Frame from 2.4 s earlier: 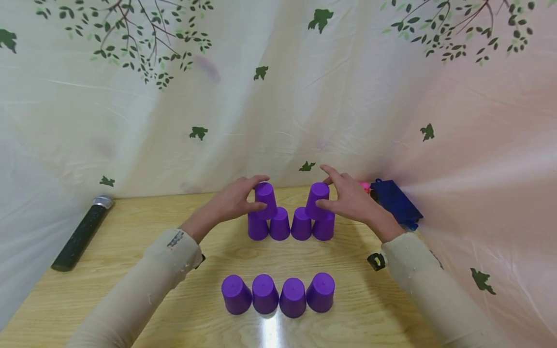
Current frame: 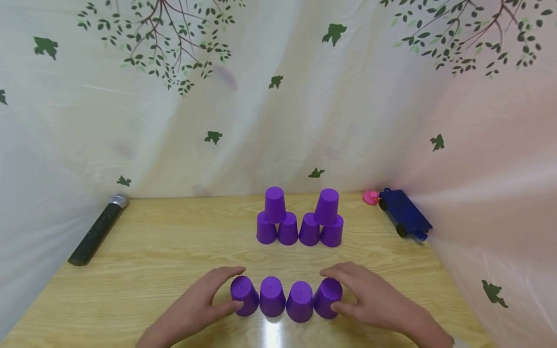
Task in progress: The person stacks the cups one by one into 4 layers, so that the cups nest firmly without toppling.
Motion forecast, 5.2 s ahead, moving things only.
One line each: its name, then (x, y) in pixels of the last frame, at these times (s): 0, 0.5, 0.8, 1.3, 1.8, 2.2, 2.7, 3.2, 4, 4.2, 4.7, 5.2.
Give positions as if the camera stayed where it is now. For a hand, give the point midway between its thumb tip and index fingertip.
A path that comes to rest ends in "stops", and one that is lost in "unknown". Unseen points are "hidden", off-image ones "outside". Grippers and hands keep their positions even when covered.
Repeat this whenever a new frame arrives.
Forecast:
purple plastic cup: (327, 298) (327, 298) (327, 299) (329, 297) (329, 296) (330, 297) (331, 295) (329, 281) (314, 241) (310, 232) (302, 214) (300, 207)
right hand: (327, 291) (326, 288) (326, 288) (326, 284) (329, 283) (329, 283) (330, 281) (331, 265) (318, 227) (313, 218) (302, 199) (301, 190)

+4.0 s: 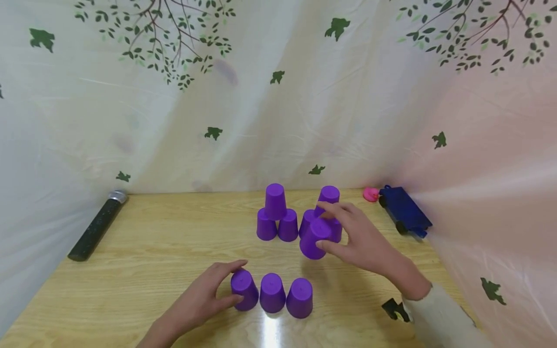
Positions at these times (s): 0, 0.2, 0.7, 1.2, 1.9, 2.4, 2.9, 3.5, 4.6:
purple plastic cup: (315, 239) (311, 229) (303, 211) (300, 204) stops
right hand: (319, 225) (314, 216) (303, 196) (302, 188) unknown

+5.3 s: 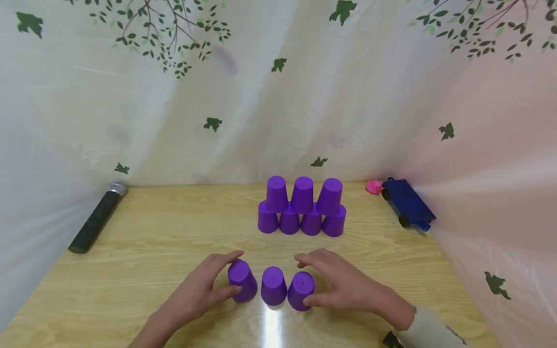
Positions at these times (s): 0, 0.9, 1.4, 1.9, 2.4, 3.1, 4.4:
purple plastic cup: (242, 281) (243, 282) (244, 279) (244, 274) (247, 260) (264, 224) (285, 170)
purple plastic cup: (301, 291) (301, 292) (308, 280) (317, 260) (321, 244) (323, 214) (329, 169)
left hand: (242, 271) (243, 270) (244, 267) (244, 262) (247, 249) (265, 212) (290, 155)
right hand: (300, 277) (300, 279) (308, 263) (320, 244) (327, 226) (330, 194) (334, 146)

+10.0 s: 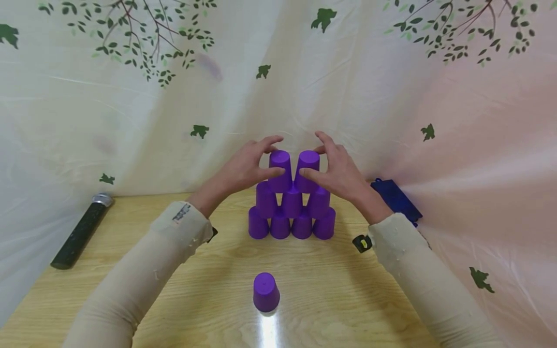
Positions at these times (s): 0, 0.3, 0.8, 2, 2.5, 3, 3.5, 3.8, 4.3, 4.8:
purple plastic cup: (266, 292) (266, 292) (266, 292) (266, 292) (266, 292) (264, 294) (265, 291) (284, 265) (313, 239) (320, 204)
right hand: (309, 152) (310, 152) (309, 152) (311, 209) (270, 277) (259, 285) (263, 282) (285, 256) (317, 228) (328, 188)

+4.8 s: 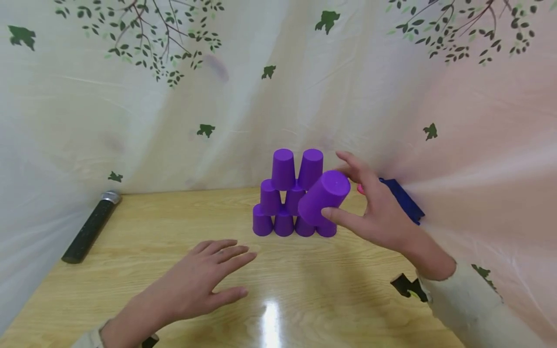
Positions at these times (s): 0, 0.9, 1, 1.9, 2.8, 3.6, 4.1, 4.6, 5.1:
purple plastic cup: (325, 199) (332, 154) (333, 150) (321, 128) (311, 123) (305, 124) (302, 127) (301, 131) (300, 134)
right hand: (332, 184) (342, 134) (342, 131) (328, 107) (316, 107) (310, 106) (306, 109) (305, 113) (303, 115)

